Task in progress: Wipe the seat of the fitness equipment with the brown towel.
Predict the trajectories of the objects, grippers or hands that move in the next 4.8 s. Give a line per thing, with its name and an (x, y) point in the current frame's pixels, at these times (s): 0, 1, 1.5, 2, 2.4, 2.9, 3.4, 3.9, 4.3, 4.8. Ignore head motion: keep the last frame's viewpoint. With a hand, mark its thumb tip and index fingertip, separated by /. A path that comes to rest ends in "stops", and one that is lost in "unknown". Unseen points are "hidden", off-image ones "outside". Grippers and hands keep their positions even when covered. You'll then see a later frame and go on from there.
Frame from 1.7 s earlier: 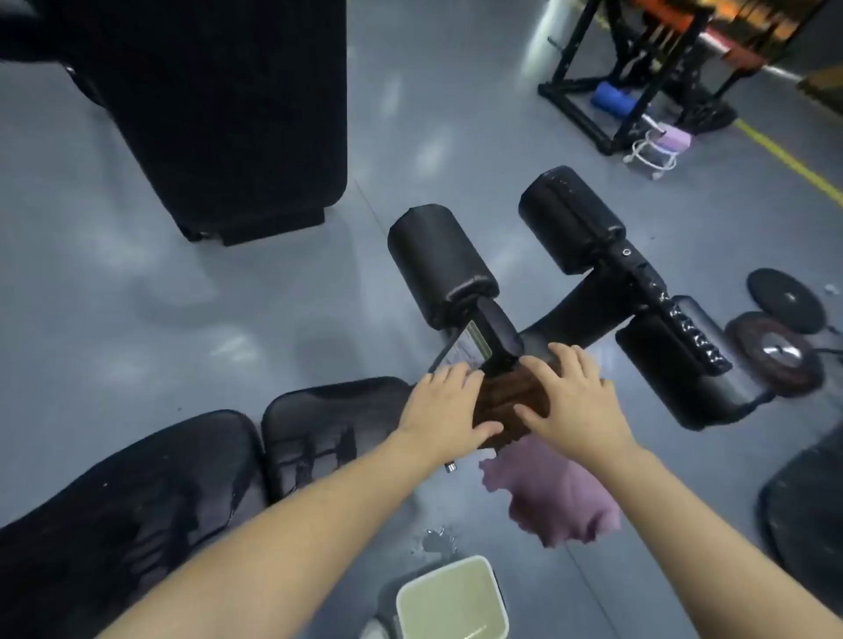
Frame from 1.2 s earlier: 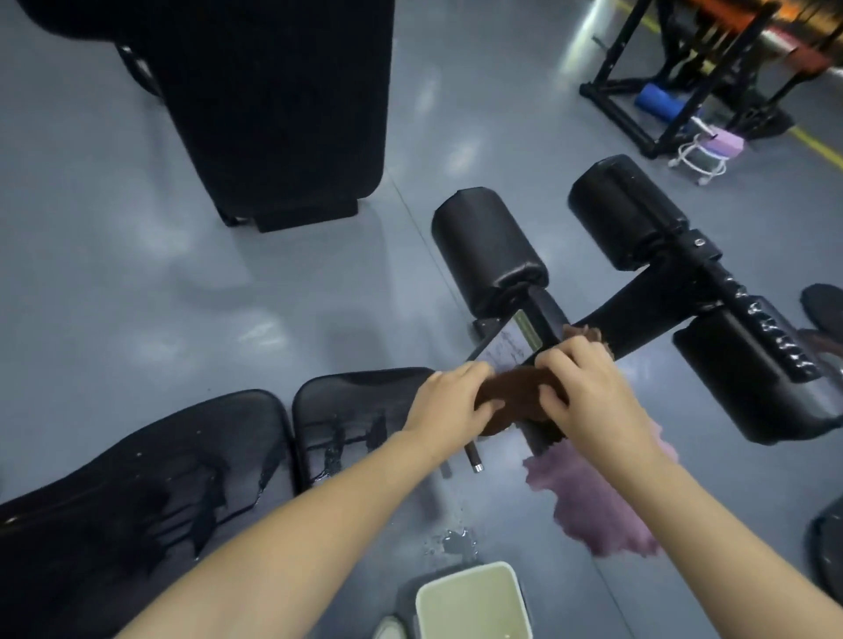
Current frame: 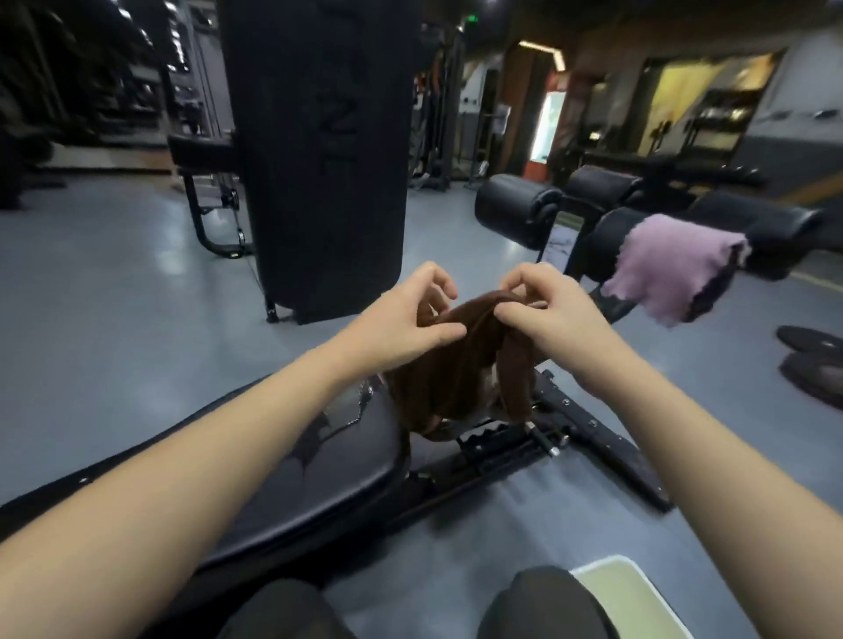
brown towel: (464, 366) (472, 475) (489, 481) (478, 433) (499, 361) (478, 377) (476, 369) (482, 370) (462, 364) (462, 378)
left hand: (464, 330)/(454, 303) (478, 397)/(451, 392) (442, 466)/(421, 447) (470, 399)/(457, 396) (461, 338)/(457, 336) (428, 370)/(421, 361) (389, 439)/(384, 425) (384, 448)/(384, 427) stops
right hand: (498, 310)/(498, 302) (493, 346)/(508, 355) (518, 415)/(520, 411) (556, 325)/(549, 332) (530, 262)/(523, 261) (446, 369)/(462, 337) (438, 381)/(444, 355) (436, 350)/(441, 329) (412, 380)/(415, 354) (433, 387)/(433, 360)

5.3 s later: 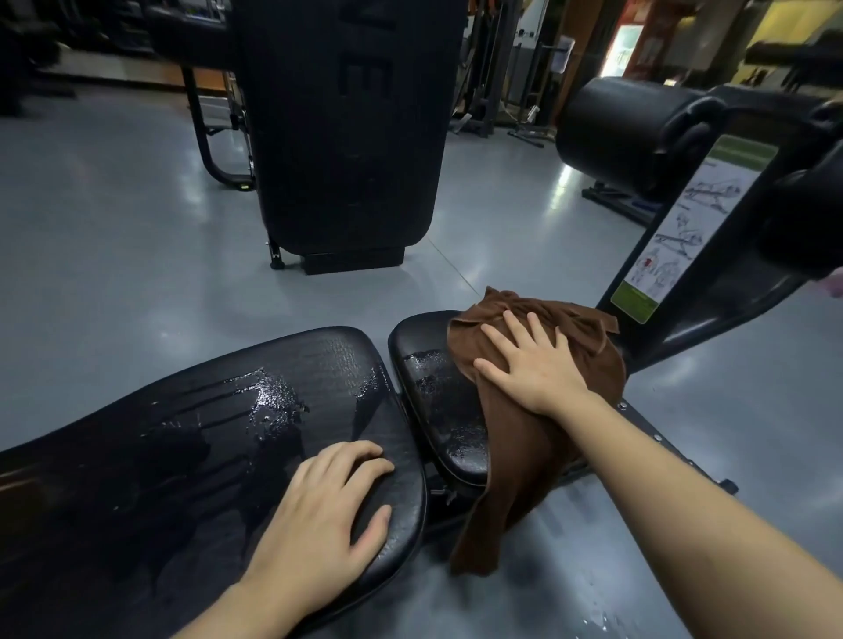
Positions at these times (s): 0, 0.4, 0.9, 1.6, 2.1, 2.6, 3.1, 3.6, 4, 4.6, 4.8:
brown towel: (533, 389) (519, 391) (497, 396) (478, 402) (489, 395) (487, 414) (554, 395) (541, 404) (511, 396) (521, 395) (509, 393)
right hand: (479, 358)/(486, 323) (454, 416)/(453, 365) (429, 431)/(419, 379) (403, 355)/(407, 322) (446, 431)/(442, 379) (429, 359)/(432, 324) (554, 337)/(560, 312) (508, 394)/(508, 353) (445, 443)/(429, 385) (449, 357)/(457, 322) (440, 425)/(433, 375)

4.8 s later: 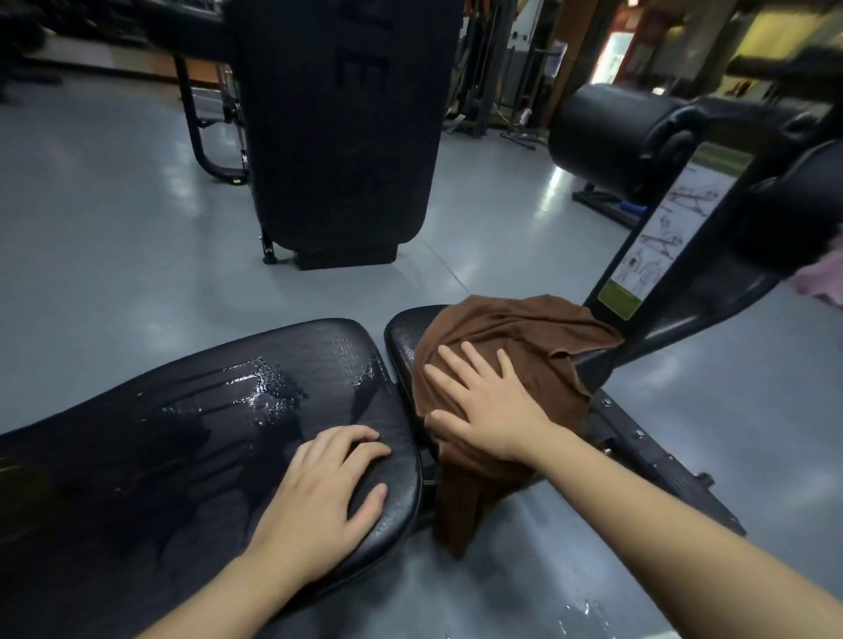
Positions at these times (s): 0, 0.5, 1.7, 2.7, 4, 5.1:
brown towel: (501, 382) (484, 389) (469, 391) (460, 402) (470, 404) (502, 381)
right hand: (436, 412)/(429, 365) (429, 429)/(411, 407) (425, 437)/(404, 401) (388, 369)/(396, 318) (480, 492)/(452, 398) (493, 491)/(463, 397)

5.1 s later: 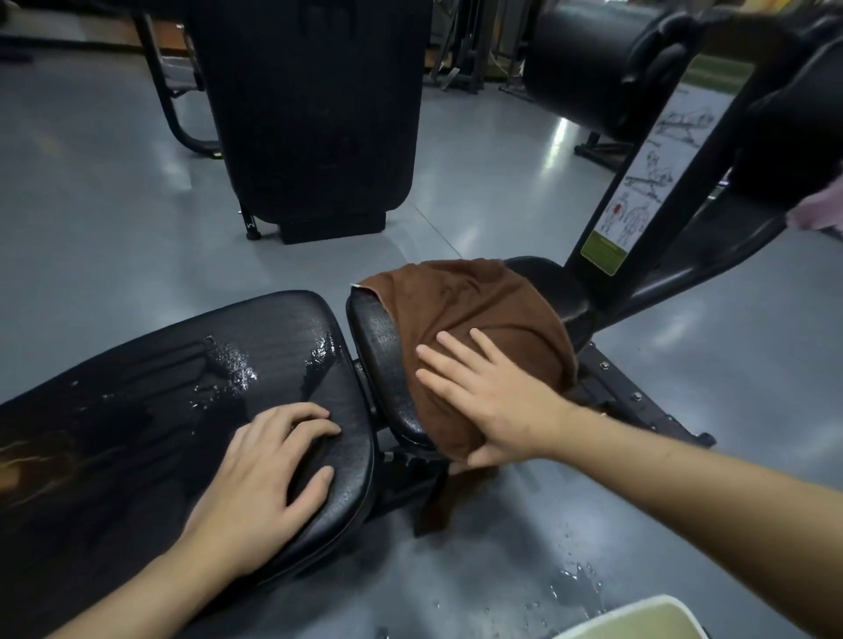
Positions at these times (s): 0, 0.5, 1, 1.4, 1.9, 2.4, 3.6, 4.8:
brown towel: (468, 349) (446, 371) (526, 326) (512, 333) (454, 375) (507, 355) (517, 355) (509, 350)
right hand: (458, 467)/(426, 369) (410, 468)/(393, 376) (535, 386)/(525, 300) (478, 453)/(458, 349) (410, 411)/(398, 353) (494, 294)/(517, 266) (517, 293)/(565, 267) (430, 285)/(449, 266)

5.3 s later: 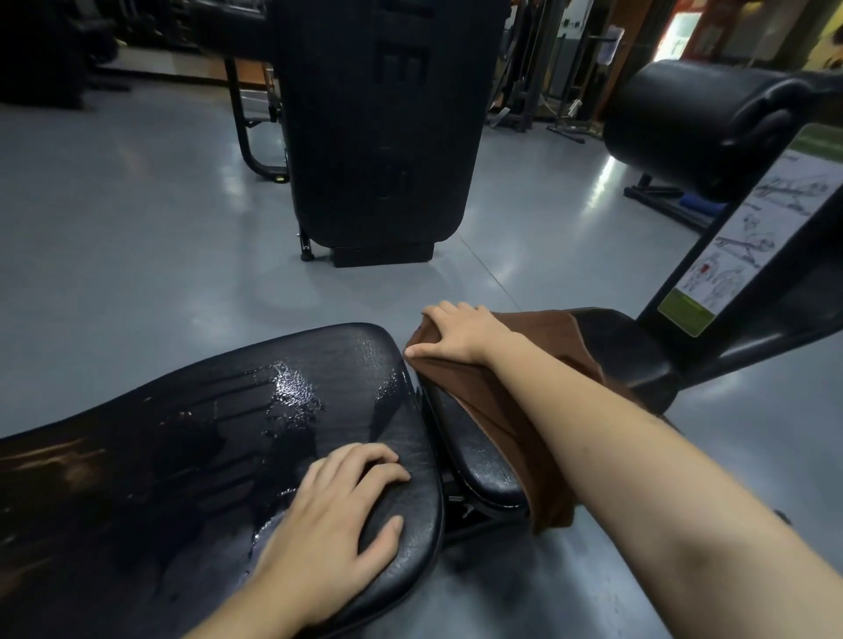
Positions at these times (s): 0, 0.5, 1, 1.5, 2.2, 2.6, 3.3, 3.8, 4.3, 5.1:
brown towel: (520, 389) (535, 404) (546, 406) (533, 404) (566, 412) (542, 396) (517, 436) (554, 414) (532, 425) (516, 443)
left hand: (400, 524)/(409, 484) (398, 521)/(406, 482) (397, 520)/(406, 481) (397, 519)/(404, 481) (398, 519)/(405, 482) (396, 519)/(404, 483) (395, 518)/(403, 483) (396, 518)/(403, 483) (397, 520)/(404, 485) (436, 526)/(439, 481)
right hand: (407, 349)/(426, 312) (469, 317)/(495, 314) (466, 320)/(495, 316) (435, 329)/(453, 307) (520, 316)/(539, 308) (433, 356)/(443, 317) (499, 430)/(491, 369) (515, 355)/(529, 318) (490, 447)/(497, 389) (521, 394)/(508, 381)

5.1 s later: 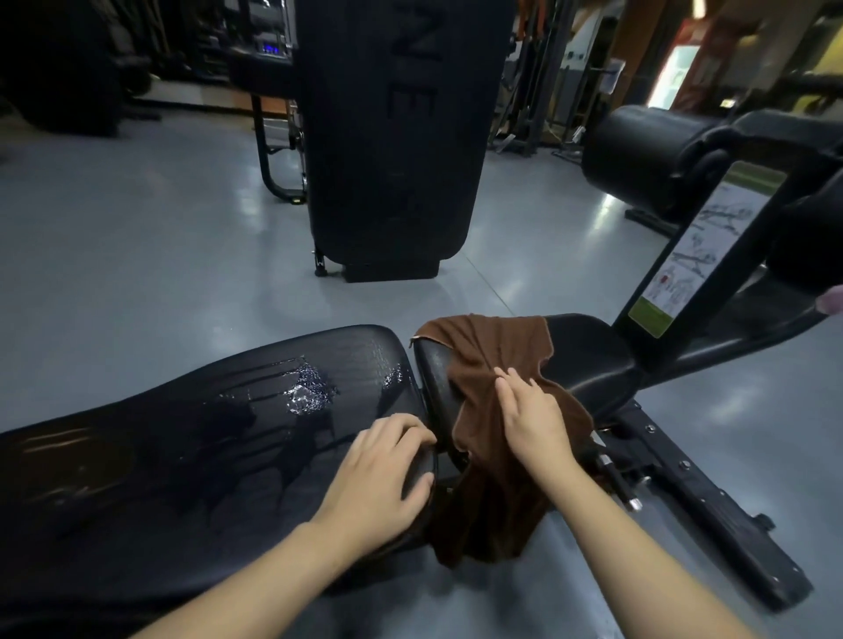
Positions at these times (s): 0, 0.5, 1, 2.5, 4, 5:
brown towel: (498, 422) (364, 403) (294, 445) (263, 454) (389, 433) (385, 435)
left hand: (428, 480)/(432, 447) (297, 456)/(297, 425) (174, 497)/(178, 472) (113, 572)/(129, 525) (131, 554)/(134, 529) (127, 557)/(130, 530)
right hand: (502, 379)/(492, 371) (338, 410)/(320, 384) (281, 487)/(288, 437) (171, 447)/(201, 394) (342, 393)/(353, 356) (336, 413)/(349, 370)

